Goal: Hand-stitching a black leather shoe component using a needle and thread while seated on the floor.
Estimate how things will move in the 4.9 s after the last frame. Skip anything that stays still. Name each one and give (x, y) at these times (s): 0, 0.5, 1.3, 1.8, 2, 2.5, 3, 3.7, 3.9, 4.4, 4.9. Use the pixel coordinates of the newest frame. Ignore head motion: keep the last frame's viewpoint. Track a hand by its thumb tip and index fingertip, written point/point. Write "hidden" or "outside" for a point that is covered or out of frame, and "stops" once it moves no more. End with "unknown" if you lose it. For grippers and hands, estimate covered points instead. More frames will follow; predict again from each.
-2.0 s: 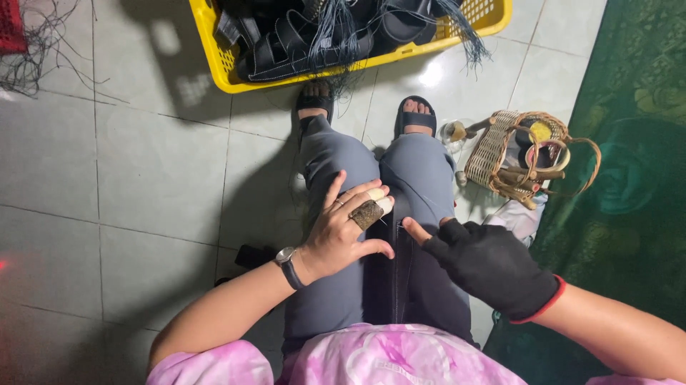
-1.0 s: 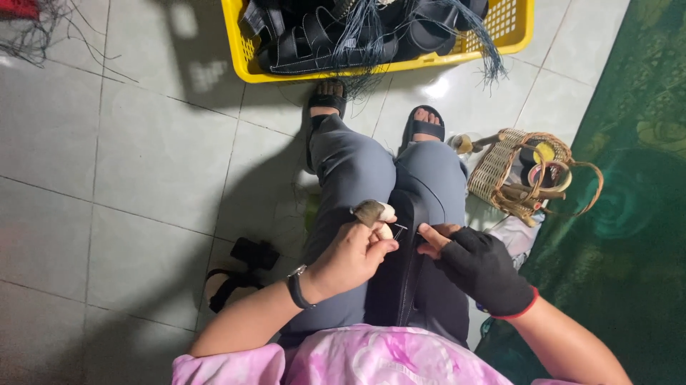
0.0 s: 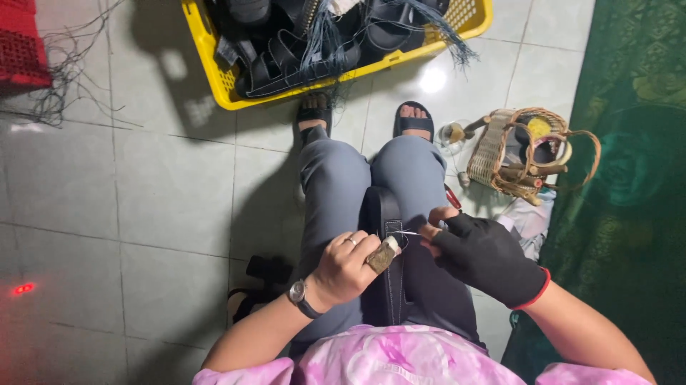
black leather sandal with stitched sole: (384, 257) (384, 257) (388, 259) (383, 264) (384, 266) (388, 270) (390, 263) stops
sewing needle with thread: (407, 233) (403, 235) (411, 235) (394, 225) (393, 226) (386, 231) (377, 236) (377, 233) (390, 228) (410, 240) (396, 232)
left hand: (388, 245)/(380, 259) (387, 253)/(350, 245) (322, 131)/(335, 143) (386, 255)/(376, 198) (387, 258)/(379, 202) (390, 261)/(382, 210) (356, 255)/(358, 244) (372, 245)/(370, 225) (364, 241)/(369, 228) (401, 247)/(390, 241) (396, 247)/(383, 249)
right hand: (434, 254)/(422, 232) (617, 193)/(585, 220) (415, 244)/(408, 234) (431, 246)/(399, 215) (435, 249)/(397, 216) (422, 247)/(387, 222) (415, 245)/(400, 222) (423, 245)/(405, 226) (483, 240)/(427, 211) (450, 243)/(440, 223) (543, 253)/(521, 235)

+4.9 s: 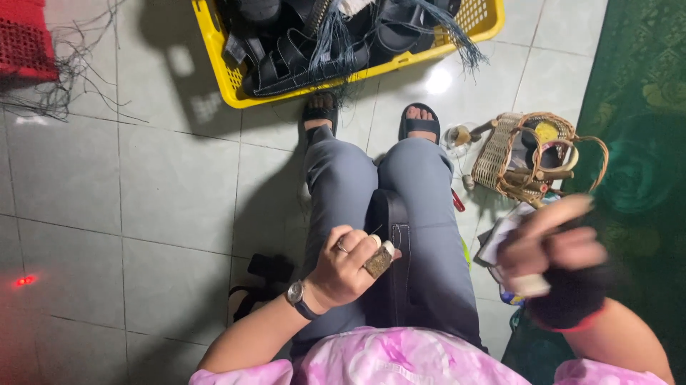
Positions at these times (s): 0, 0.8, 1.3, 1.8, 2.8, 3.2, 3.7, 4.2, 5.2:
black leather sandal with stitched sole: (390, 262) (389, 261) (387, 263) (386, 261) (380, 274) (374, 281) (384, 269) stops
sewing needle with thread: (397, 233) (401, 216) (407, 234) (407, 237) (386, 231) (383, 236) (378, 242) (382, 239) (391, 235)
left hand: (397, 248)/(383, 250) (341, 215)/(358, 226) (325, 176)/(334, 182) (276, 188)/(265, 171) (386, 264)/(381, 205) (386, 268)/(375, 213) (341, 259)/(354, 266) (374, 254)/(360, 266) (363, 257)/(364, 247)
right hand: (542, 253)/(521, 235) (417, 223)/(389, 203) (403, 227)/(387, 209) (438, 248)/(414, 220) (431, 247)/(392, 229) (402, 240)/(382, 228) (407, 248)/(395, 228) (409, 249)/(387, 227) (417, 260)/(422, 244)

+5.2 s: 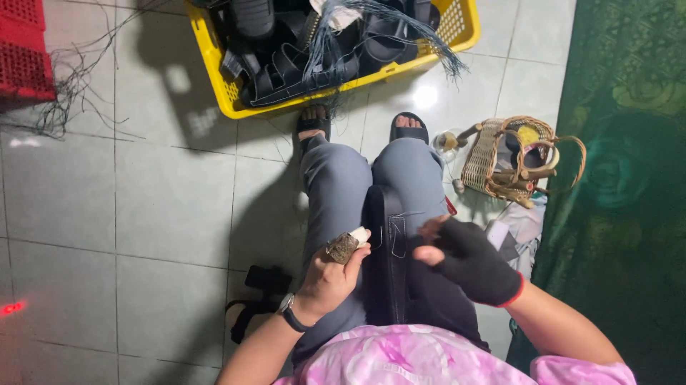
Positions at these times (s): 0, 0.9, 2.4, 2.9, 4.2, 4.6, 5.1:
red-handled thread snips: (450, 205) (450, 205) (450, 205) (442, 194) (415, 216) (414, 222) (445, 228)
sewing needle with thread: (392, 230) (368, 228) (362, 234) hidden (410, 221) (408, 222) (345, 221)
left hand: (366, 253)/(367, 242) (222, 231)/(225, 214) (292, 226)/(288, 201) (408, 230)/(404, 217) (416, 216)/(406, 215) (407, 218)/(399, 220) (305, 204)/(303, 186)
right hand: (419, 253)/(424, 238) (481, 327)/(489, 323) (511, 218)/(515, 198) (443, 208)/(445, 200) (409, 228)/(412, 204) (411, 230)/(413, 210) (434, 236)/(440, 210)

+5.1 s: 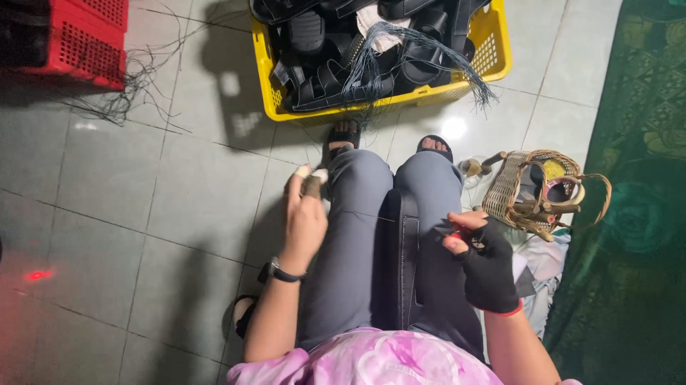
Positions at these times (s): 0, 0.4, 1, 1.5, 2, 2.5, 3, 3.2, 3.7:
black leather sandal with stitched sole: (400, 260) (400, 260) (400, 260) (400, 260) (400, 260) (400, 260) (400, 260) (400, 260) (397, 281)
red-handled thread snips: (452, 230) (421, 225) (401, 196) (423, 232) (400, 232) (376, 231) (449, 240) stops
sewing needle with thread: (359, 214) (385, 212) hidden hidden hidden hidden hidden hidden hidden
left hand: (324, 193)/(324, 176) (385, 217)/(374, 210) (358, 227)/(362, 225) (385, 230)/(371, 220) (390, 234)/(374, 222) (357, 221)/(346, 209) (318, 206)/(313, 177) (382, 217)/(373, 180) (422, 266)/(412, 218)
right hand: (442, 238)/(450, 215) (428, 229)/(417, 203) (422, 217)/(419, 194) (423, 245)/(419, 221) (403, 227)/(395, 217) (399, 228)/(393, 210) (456, 230)/(460, 229) (452, 239)/(457, 240) (468, 239)/(470, 229)

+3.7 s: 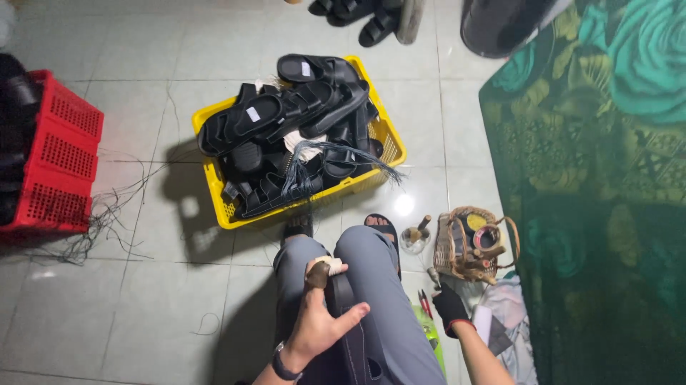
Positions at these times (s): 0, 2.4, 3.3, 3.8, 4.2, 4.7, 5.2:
black leather sandal with stitched sole: (349, 332) (352, 356) (352, 350) (358, 355) (358, 353) (360, 337) (352, 310)
wooden-handled awl: (434, 276) hidden hidden hidden hidden (394, 311) (387, 293)
left hand: (362, 308)/(344, 270) (372, 379)/(356, 336) (371, 372)/(357, 335) (376, 373)/(364, 338) (377, 375)/(365, 341) (374, 353)/(362, 317) (362, 330)/(353, 295)

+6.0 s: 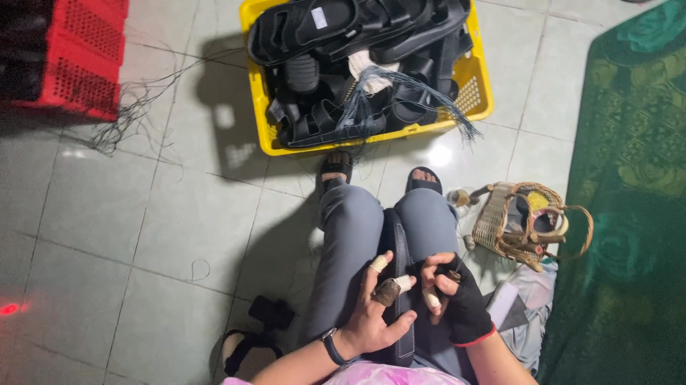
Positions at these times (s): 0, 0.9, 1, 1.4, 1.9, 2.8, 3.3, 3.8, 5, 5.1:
black leather sandal with stitched sole: (398, 284) (411, 331) (411, 332) (413, 334) (412, 321) (418, 320) (420, 329) (420, 335) (398, 308) (399, 309)
wooden-handled awl: (442, 287) (461, 305) (460, 307) (461, 316) (447, 306) (455, 299) (467, 314) (466, 316) (445, 295) (444, 295)
left hand: (413, 317)/(412, 280) (425, 358)/(424, 321) (424, 359)/(424, 322) (425, 361)/(425, 324) (424, 340)/(423, 304) (431, 338)/(430, 304) (432, 356)/(433, 320) (433, 360)/(434, 324) (401, 323)/(399, 289) (401, 323)/(399, 290)
right hand: (442, 281)/(435, 260) (464, 303)/(454, 275) (463, 305)/(454, 278) (464, 310)/(456, 285) (449, 300)/(440, 276) (456, 295)/(449, 270) (471, 307)/(461, 282) (471, 308)/(460, 285) (439, 295)/(427, 274) (437, 294)/(425, 274)

